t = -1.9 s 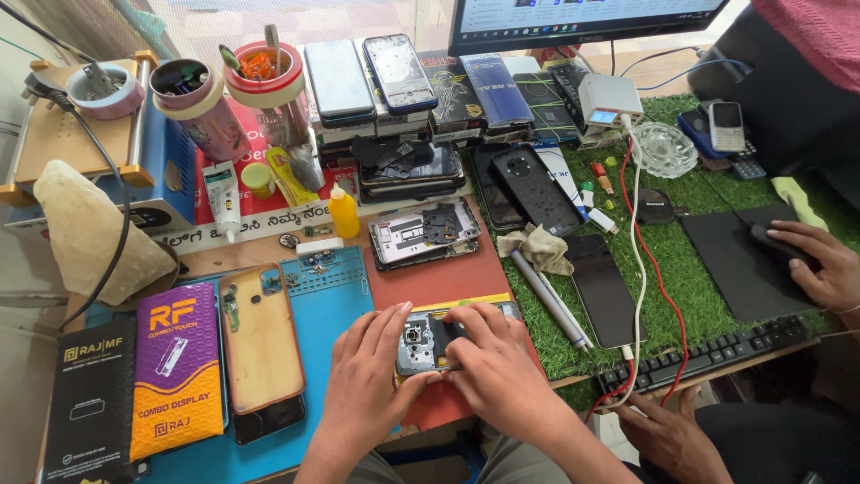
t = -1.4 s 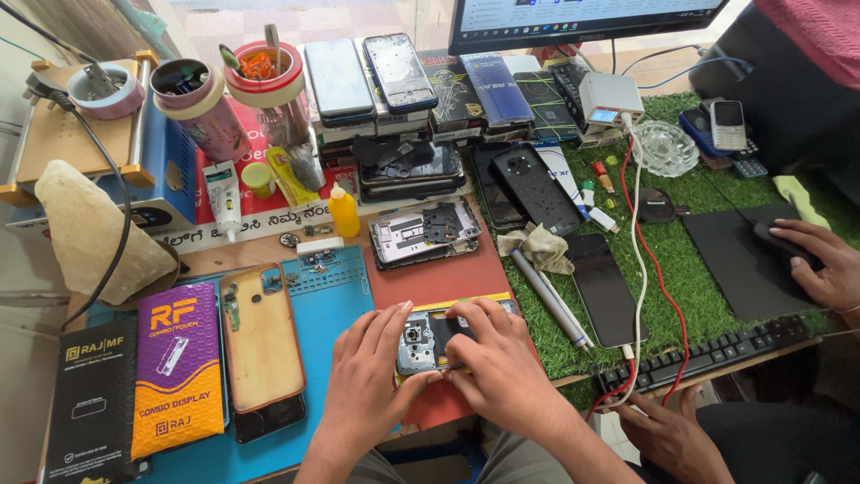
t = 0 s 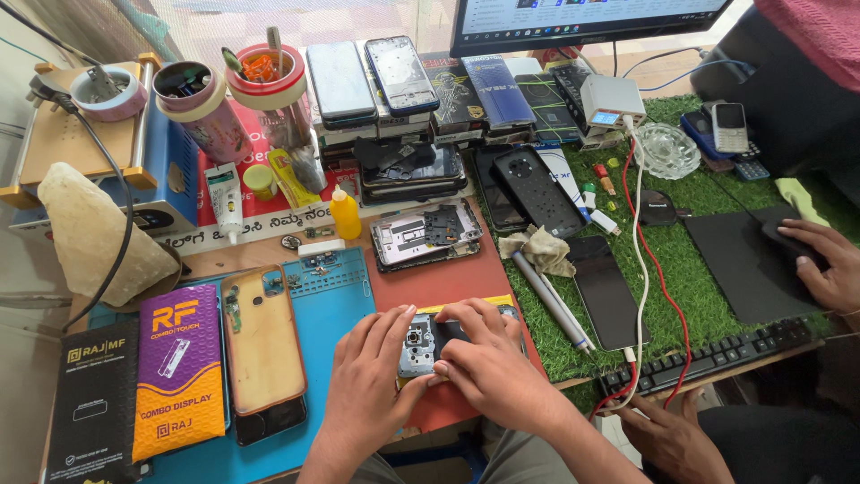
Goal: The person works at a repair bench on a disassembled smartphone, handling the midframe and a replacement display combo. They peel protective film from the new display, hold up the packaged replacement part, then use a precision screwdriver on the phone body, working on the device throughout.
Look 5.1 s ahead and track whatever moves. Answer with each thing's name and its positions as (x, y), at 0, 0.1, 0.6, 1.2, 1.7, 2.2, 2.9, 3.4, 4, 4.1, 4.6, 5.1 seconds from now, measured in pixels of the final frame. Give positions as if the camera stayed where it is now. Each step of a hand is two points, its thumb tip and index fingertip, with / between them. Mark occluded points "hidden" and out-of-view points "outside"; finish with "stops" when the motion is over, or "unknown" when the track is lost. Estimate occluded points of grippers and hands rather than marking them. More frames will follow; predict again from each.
left hand: (431, 378)/(407, 307) (431, 377)/(405, 306) (436, 379)/(408, 308) (438, 386)/(407, 311) (441, 392)/(409, 315) (434, 390)/(404, 314) (433, 388)/(414, 327) (436, 395)/(440, 376) (436, 398)/(438, 384) (436, 398)/(436, 385) (440, 402)/(444, 389) (434, 400)/(437, 388)
right hand: (440, 371)/(450, 367) (440, 372)/(450, 368) (456, 386)/(462, 370) (454, 389)/(460, 375) (458, 395)/(461, 380) (457, 393)/(457, 378) (455, 391)/(456, 373) (458, 391)/(454, 376) (465, 398)/(461, 378) (467, 397)/(461, 375) (470, 398)/(468, 382) (470, 403)/(459, 383)

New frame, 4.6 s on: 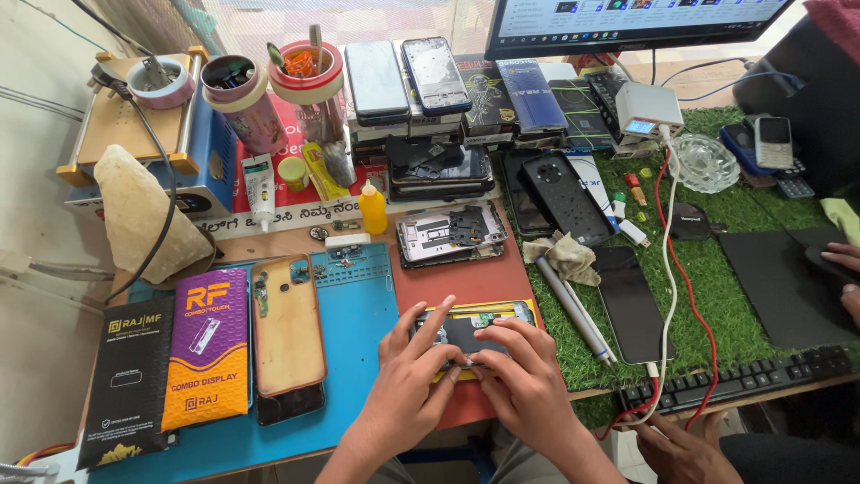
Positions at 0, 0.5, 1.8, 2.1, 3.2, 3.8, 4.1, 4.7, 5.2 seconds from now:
left hand: (454, 375)/(459, 364) (449, 374)/(452, 364) (444, 379)/(451, 372) (446, 377)/(454, 359) (424, 368)/(415, 315) (426, 372)/(416, 319) (427, 374)/(417, 322) (425, 372)/(414, 318) (424, 369)/(408, 316)
right hand: (481, 373)/(480, 358) (481, 377)/(472, 359) (489, 373)/(490, 331) (487, 372)/(490, 331) (521, 364)/(521, 317) (524, 366)/(524, 317) (524, 369)/(523, 312) (531, 364)/(532, 318) (530, 364)/(528, 318)

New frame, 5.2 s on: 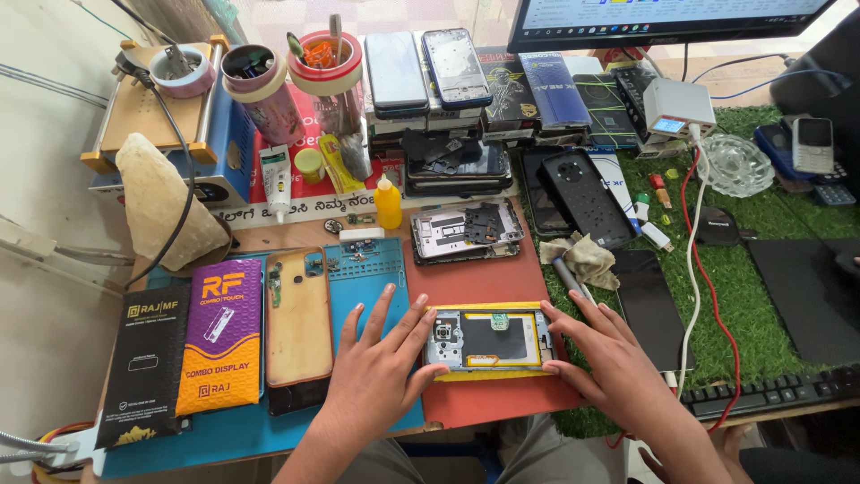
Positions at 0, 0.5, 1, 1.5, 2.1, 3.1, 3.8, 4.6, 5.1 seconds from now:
smartphone with exposed midframe and new display: (489, 340) (492, 343) (497, 349) (499, 357) (500, 363) (506, 366) (513, 368) (518, 376) (519, 381)
left hand: (442, 366)/(426, 311) (443, 370)/(431, 315) (444, 375)/(443, 323) (453, 390)/(449, 333) (453, 399)/(433, 340) (451, 391)/(440, 333) (460, 399)/(443, 333) (465, 415)/(472, 376) (485, 397)/(468, 382)
right hand: (550, 366)/(549, 319) (550, 373)/(547, 309) (553, 379)/(560, 324) (517, 386)/(524, 339) (491, 393)/(502, 328) (495, 397)/(499, 339) (503, 400)/(505, 342) (513, 415)/(513, 363) (554, 386)/(557, 366)

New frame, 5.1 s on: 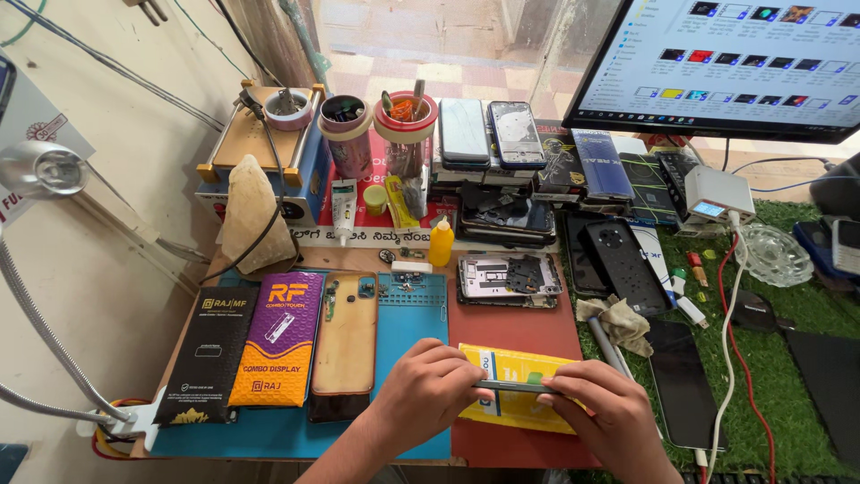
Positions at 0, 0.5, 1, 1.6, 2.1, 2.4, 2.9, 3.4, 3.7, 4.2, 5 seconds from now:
smartphone with exposed midframe and new display: (517, 387) (519, 393) (518, 400) (516, 403) (510, 403) (518, 403) (525, 405) (525, 404) (525, 402) (520, 401) (532, 398)
left hand: (489, 395)/(477, 381) (493, 399)/(477, 386) (498, 403)/(493, 389) (503, 405)/(498, 392) (504, 401)/(497, 393) (502, 404)/(494, 392) (475, 395)/(474, 377) (472, 388)/(472, 375) (467, 388)/(469, 363) (456, 387)/(462, 374) (523, 407)/(525, 367)
right hand: (545, 397)/(549, 381) (547, 405)/(551, 392) (536, 411)/(544, 396) (528, 414)/(536, 396) (528, 411)/(535, 397) (528, 412)/(540, 394) (571, 420)/(567, 405) (579, 419)/(576, 400) (584, 426)/(580, 409) (580, 424)/(579, 407) (552, 404)/(558, 383)

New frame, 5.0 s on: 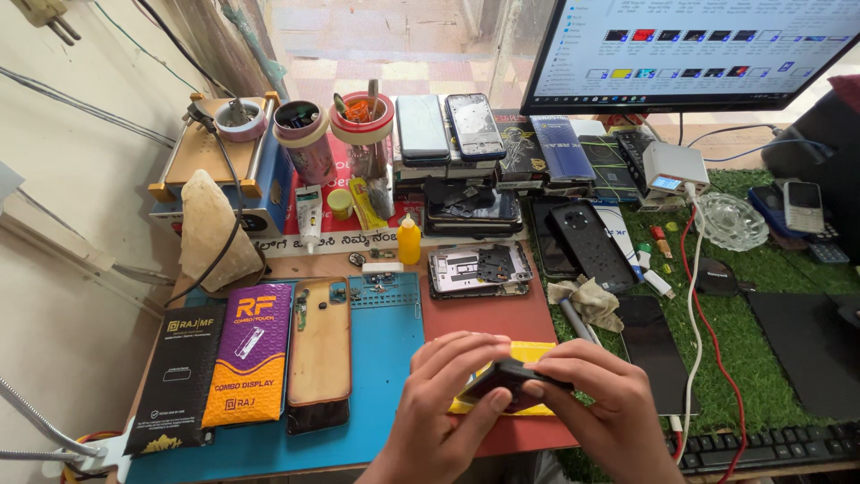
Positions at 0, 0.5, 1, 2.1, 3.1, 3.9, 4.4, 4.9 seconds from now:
smartphone with exposed midframe and new display: (512, 386) (510, 389) (500, 382) (490, 375) (502, 379) (503, 378) (503, 379) (488, 375)
left hand: (503, 396)/(501, 356) (489, 376)/(487, 363) (466, 365)/(472, 354) (461, 371)/(458, 353) (455, 365)/(454, 351) (450, 360)/(449, 354) (469, 392)/(472, 356) (463, 381)/(462, 360)
right hand: (533, 389)/(537, 367) (542, 397)/(541, 373) (522, 397)/(522, 376) (519, 387)/(522, 370) (554, 394)/(552, 377) (554, 397)/(551, 380) (519, 388)/(527, 367) (517, 387)/(518, 362)

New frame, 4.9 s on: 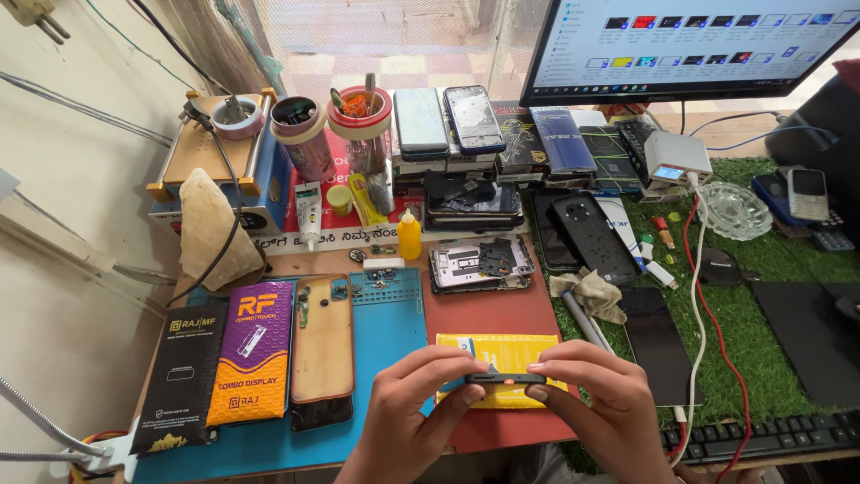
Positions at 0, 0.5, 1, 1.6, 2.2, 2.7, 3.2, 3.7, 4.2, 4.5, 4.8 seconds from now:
smartphone with exposed midframe and new display: (505, 383) (510, 385) (499, 383) (499, 365) (488, 367) (493, 364) (503, 363) (508, 368) (504, 396) (502, 395) (505, 375)
left hand: (480, 390)/(478, 368) (484, 383)/(484, 365) (485, 388)/(481, 364) (476, 372)/(471, 336) (461, 356)/(468, 343) (457, 345)/(466, 333) (464, 341)/(479, 339) (467, 339)/(499, 344) (514, 416)/(516, 343) (517, 423)/(506, 340) (515, 385)/(498, 334)
right hand: (535, 394)/(536, 368) (541, 393)/(543, 368) (517, 393)/(519, 372) (523, 380)/(525, 342) (527, 409)/(528, 392) (557, 395)/(537, 361) (558, 393)/(538, 356) (550, 406)/(538, 372) (563, 400)/(547, 385) (547, 396)/(539, 387) (566, 372)/(547, 353)

